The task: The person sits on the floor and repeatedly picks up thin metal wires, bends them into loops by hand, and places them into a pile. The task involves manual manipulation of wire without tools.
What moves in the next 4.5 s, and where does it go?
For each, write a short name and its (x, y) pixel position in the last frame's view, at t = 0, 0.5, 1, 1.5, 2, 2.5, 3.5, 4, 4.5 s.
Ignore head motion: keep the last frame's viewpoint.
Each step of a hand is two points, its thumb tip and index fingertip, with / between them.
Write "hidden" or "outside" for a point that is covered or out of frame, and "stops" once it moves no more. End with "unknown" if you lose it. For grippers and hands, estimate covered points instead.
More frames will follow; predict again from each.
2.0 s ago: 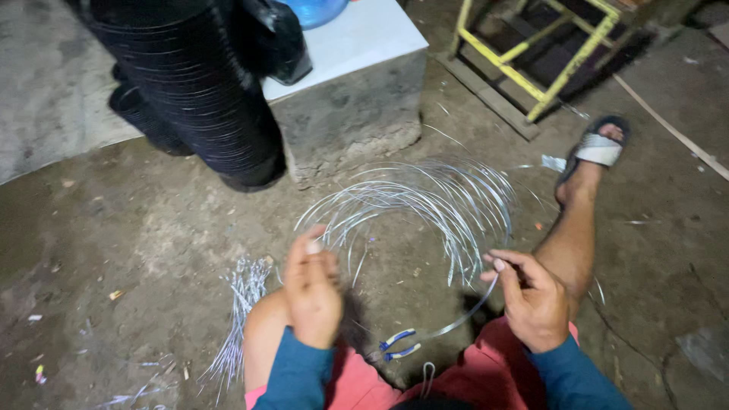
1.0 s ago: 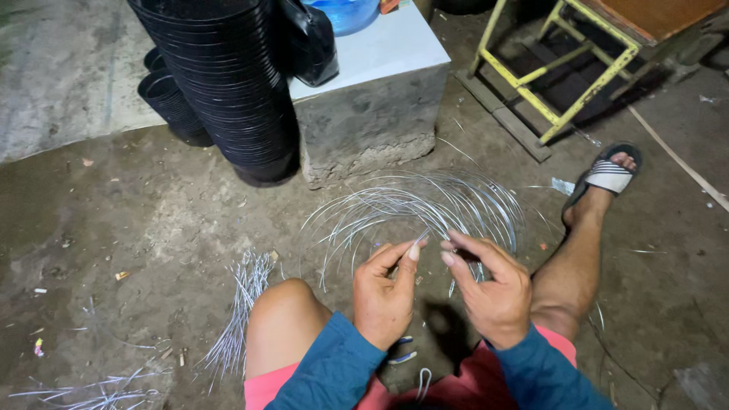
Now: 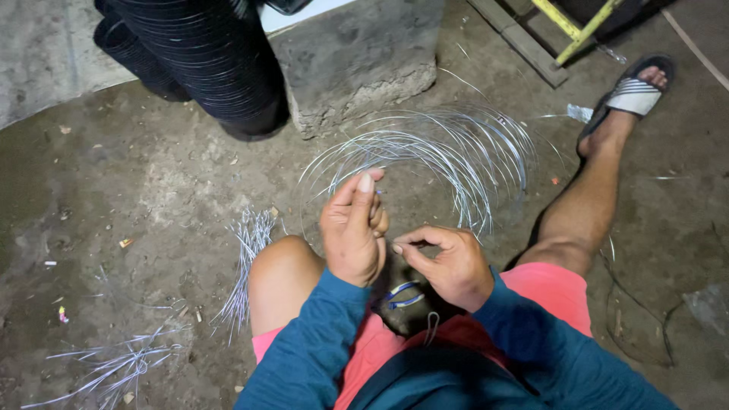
thin silver wire: (388, 241) (432, 239) (436, 242) (433, 225) (369, 250) (357, 256) (482, 257) (499, 259) (499, 260)
left hand: (364, 183)/(380, 177) (310, 192)/(328, 186) (303, 202)/(321, 200) (400, 214)/(386, 201) (464, 244)/(457, 227) (450, 235)/(450, 232) (479, 252)/(475, 269) (500, 261)/(497, 258) (489, 262)/(488, 276)
right hand: (402, 249)/(397, 242) (501, 254)/(507, 245) (516, 261)/(520, 254) (488, 231)/(485, 231) (468, 244)/(466, 244) (468, 246)/(457, 241) (498, 264)/(493, 258) (508, 267)/(499, 272) (523, 284)/(515, 269)

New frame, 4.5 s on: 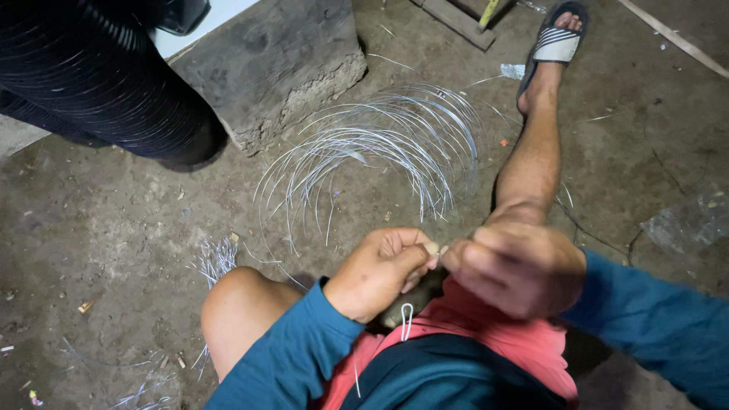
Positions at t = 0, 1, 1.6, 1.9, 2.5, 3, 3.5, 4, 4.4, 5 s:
thin silver wire: (442, 251) (438, 244) (452, 257) (459, 240) (487, 216) (198, 199) (209, 314) hidden hidden hidden
thin silver wire: hidden hidden hidden hidden hidden hidden hidden hidden (439, 149) (446, 227)
left hand: (435, 253)/(436, 268) (443, 265)/(447, 284) (438, 260)/(436, 247) (449, 246)/(448, 241) (374, 280)/(374, 271) (176, 266)/(175, 264) (211, 333)/(187, 319) (200, 274)/(168, 259) (244, 187)/(233, 169) (445, 247)/(442, 220)
right hand: (468, 270)/(455, 258) (467, 274)/(461, 264) (504, 290)/(461, 271) (496, 243)/(491, 232) (605, 128)/(639, 155) (428, 199)/(428, 195) (424, 211)/(422, 194) (436, 188)/(435, 184) (462, 173)/(459, 160) (467, 223)/(464, 210)

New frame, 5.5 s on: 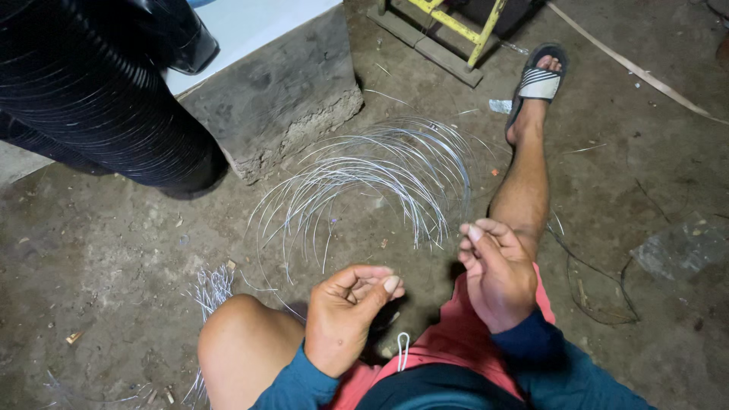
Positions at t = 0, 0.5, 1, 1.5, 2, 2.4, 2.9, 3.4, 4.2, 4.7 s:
thin silver wire: (439, 269) (390, 269) (328, 282) (454, 318) (367, 361) (358, 217) (357, 227) (340, 277) (349, 259) (353, 262)
left hand: (393, 289)/(395, 278) (383, 276)/(398, 274) (248, 265)/(258, 265) (291, 219)/(305, 208) (334, 224)/(342, 214) (352, 232)/(358, 226) (355, 235)/(362, 230) (312, 215)/(323, 211) (213, 233)/(226, 231) (200, 240)/(216, 240)
right hand: (479, 233)/(480, 224) (410, 287)/(400, 275) (499, 210)/(506, 195) (458, 228)/(450, 217) (381, 295)/(368, 294) (382, 251)/(376, 229) (366, 239)/(359, 222) (350, 287)/(348, 273) (431, 263)/(431, 258) (437, 269)/(442, 266)

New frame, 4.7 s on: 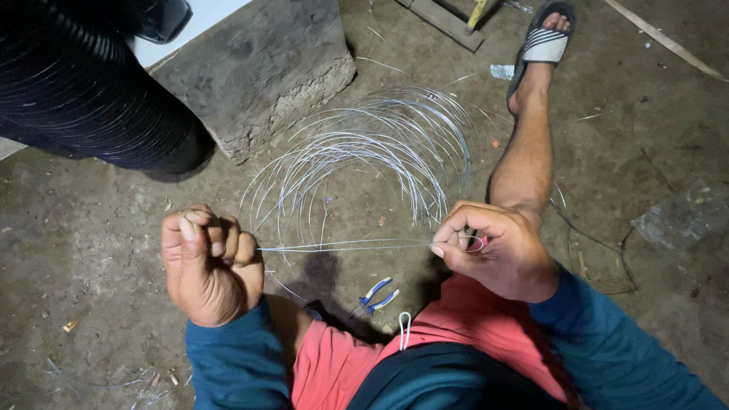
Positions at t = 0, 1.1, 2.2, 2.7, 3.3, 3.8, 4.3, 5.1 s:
thin silver wire: (351, 245) (392, 230) (326, 271) (433, 260) (443, 254) (450, 259) stops
left hand: (183, 227)/(201, 227) (400, 237)/(394, 218) (404, 237)/(405, 233) (434, 253)/(435, 268) (437, 262)/(429, 265) (441, 265)/(447, 275) (441, 265)/(434, 269) (434, 264)/(436, 250)
right hand: (441, 249)/(446, 246) (417, 231)/(417, 229) (425, 234)/(418, 236) (462, 271)/(444, 263) (453, 257)/(447, 265) (490, 269)/(464, 266) (460, 264)/(451, 262) (488, 288)/(466, 266)

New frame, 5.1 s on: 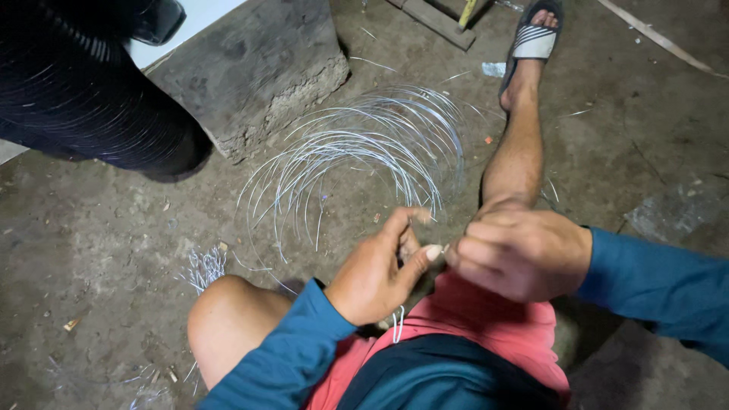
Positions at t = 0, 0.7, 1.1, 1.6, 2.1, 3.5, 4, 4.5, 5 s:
thin silver wire: (445, 249) (498, 239) (548, 164) (390, 219) (379, 194) hidden hidden hidden hidden
thin silver wire: hidden hidden hidden hidden hidden hidden (394, 257) (316, 305) (312, 314)
left hand: (428, 255)/(431, 242) (414, 270)/(415, 271) (371, 250)/(359, 215) (388, 231)/(389, 216) (363, 206)/(362, 186) (198, 249)/(179, 236) (400, 275)/(405, 271) (215, 245)/(232, 234) (95, 270)/(116, 256)
right hand: (481, 279)/(460, 257) (612, 192)/(630, 222) (633, 167)/(636, 176) (399, 221)/(402, 215) (389, 184)/(387, 188) (404, 278)/(396, 279) (388, 250)/(377, 240) (356, 334)/(344, 330) (467, 225)/(467, 223)

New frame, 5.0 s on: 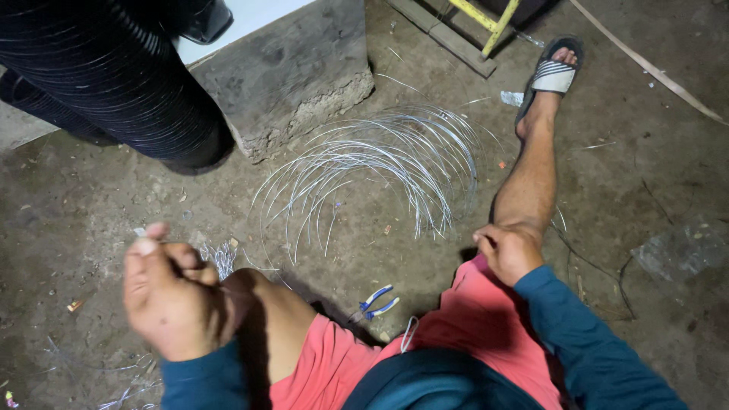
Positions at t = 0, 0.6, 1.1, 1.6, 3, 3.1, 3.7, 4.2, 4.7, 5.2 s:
thin silver wire: (330, 307) (318, 300) (272, 327) (405, 340) (374, 212) (372, 212) (372, 217) (350, 206) (344, 258) (359, 262)
left hand: (144, 241)/(163, 230) (195, 230)/(220, 222) (159, 246)/(173, 235) (340, 208)/(355, 197) (372, 222)/(375, 216) (372, 222)/(374, 215) (370, 225)/(377, 221) (346, 209)/(356, 211) (307, 207)/(319, 207) (236, 255)/(251, 258)
right hand: (479, 238)/(478, 236) (392, 324)/(385, 321) (476, 245)/(464, 233) (417, 245)/(409, 227) (387, 226)/(377, 204) (385, 226)/(375, 205) (382, 224)/(373, 209) (371, 240)/(360, 213) (364, 267)/(359, 266) (436, 256)/(437, 250)

